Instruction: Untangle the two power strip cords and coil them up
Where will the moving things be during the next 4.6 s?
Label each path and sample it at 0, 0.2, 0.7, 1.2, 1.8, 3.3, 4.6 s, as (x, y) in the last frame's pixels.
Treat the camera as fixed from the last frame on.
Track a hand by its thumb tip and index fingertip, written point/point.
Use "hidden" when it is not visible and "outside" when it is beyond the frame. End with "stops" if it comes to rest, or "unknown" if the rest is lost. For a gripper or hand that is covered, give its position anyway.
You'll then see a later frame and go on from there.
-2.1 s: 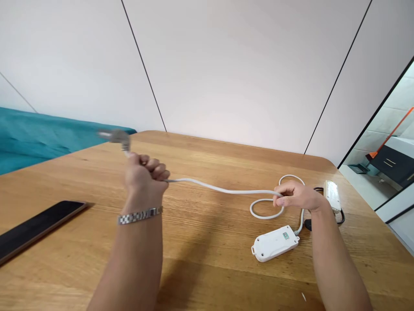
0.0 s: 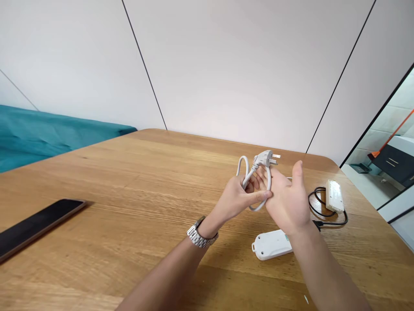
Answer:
small white power strip with white cord: (274, 244) (273, 244) (278, 248) (278, 255) (275, 259) (298, 231) (260, 224)
left hand: (272, 193)/(255, 196) (267, 194)/(254, 202) (166, 138)/(164, 156) (109, 135)/(112, 160) (142, 137)/(138, 171) (205, 144)/(201, 171) (264, 197)/(289, 201)
right hand: (302, 158)/(248, 162) (297, 165)/(246, 164) (261, 196)/(262, 180) (255, 202)/(251, 189) (254, 182)/(254, 190) (292, 217)/(296, 209) (289, 185)/(269, 198)

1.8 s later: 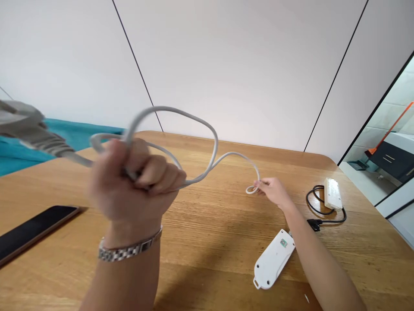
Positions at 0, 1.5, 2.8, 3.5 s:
small white power strip with white cord: (274, 259) (297, 230) (258, 225) (290, 193)
left hand: (132, 140)/(130, 174) (201, 146)/(197, 172) (263, 197)/(287, 200) (290, 181)/(283, 183)
right hand: (252, 182)/(253, 190) (290, 216)/(295, 208) (287, 184)/(268, 198) (302, 183)/(303, 185)

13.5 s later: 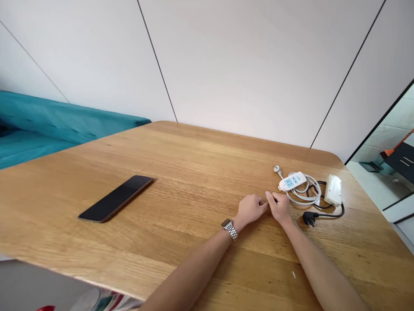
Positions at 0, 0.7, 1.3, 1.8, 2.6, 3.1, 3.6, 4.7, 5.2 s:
long white power strip with black cord: (333, 190) (333, 190) (337, 209) (338, 213) stops
left hand: (265, 204)/(260, 213) (270, 215)/(262, 219) (281, 238)/(281, 219) (267, 221)/(270, 216) (262, 216)/(265, 212) (262, 214)/(264, 210) (267, 215)/(262, 205) stops
right hand: (267, 193)/(274, 207) (298, 216)/(305, 207) (276, 233)/(279, 211) (299, 209)/(296, 208) (309, 210)/(314, 203) stops

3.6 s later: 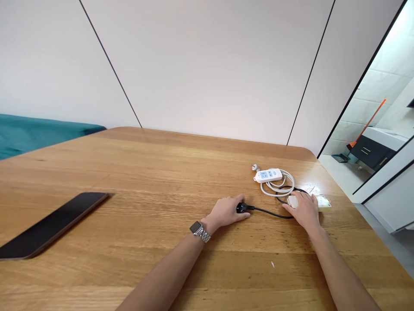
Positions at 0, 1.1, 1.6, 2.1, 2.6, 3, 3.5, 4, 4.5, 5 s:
small white power strip with white cord: (268, 175) (268, 175) (268, 175) (268, 175) (268, 175) (268, 175) (268, 175) (268, 175) (264, 176) (286, 164)
long white power strip with black cord: (309, 201) (310, 201) (309, 201) (310, 201) (309, 201) (309, 201) (309, 202) (311, 202) (309, 203) (300, 204)
right hand: (286, 202)/(291, 195) (286, 201)/(291, 195) (286, 201)/(291, 196) (285, 201)/(291, 197) (285, 202)/(291, 196) (285, 203)/(291, 196) (290, 206)/(291, 195) (284, 202)/(288, 191) (266, 183)/(266, 171) (285, 168)/(291, 163)

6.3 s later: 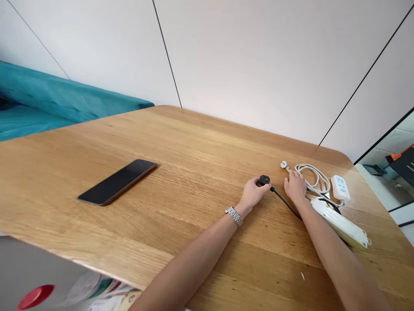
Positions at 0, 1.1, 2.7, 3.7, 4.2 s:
small white power strip with white cord: (340, 188) (343, 187) (352, 184) (368, 180) (354, 185)
long white power strip with black cord: (340, 223) (319, 212) hidden (367, 218) (352, 222)
left hand: (270, 185)/(267, 185) (270, 127)/(266, 140) unknown
right hand: (287, 177)/(288, 172) (277, 171)/(267, 186) (295, 172)/(295, 174) (265, 259)/(260, 180) (266, 196)/(270, 202)

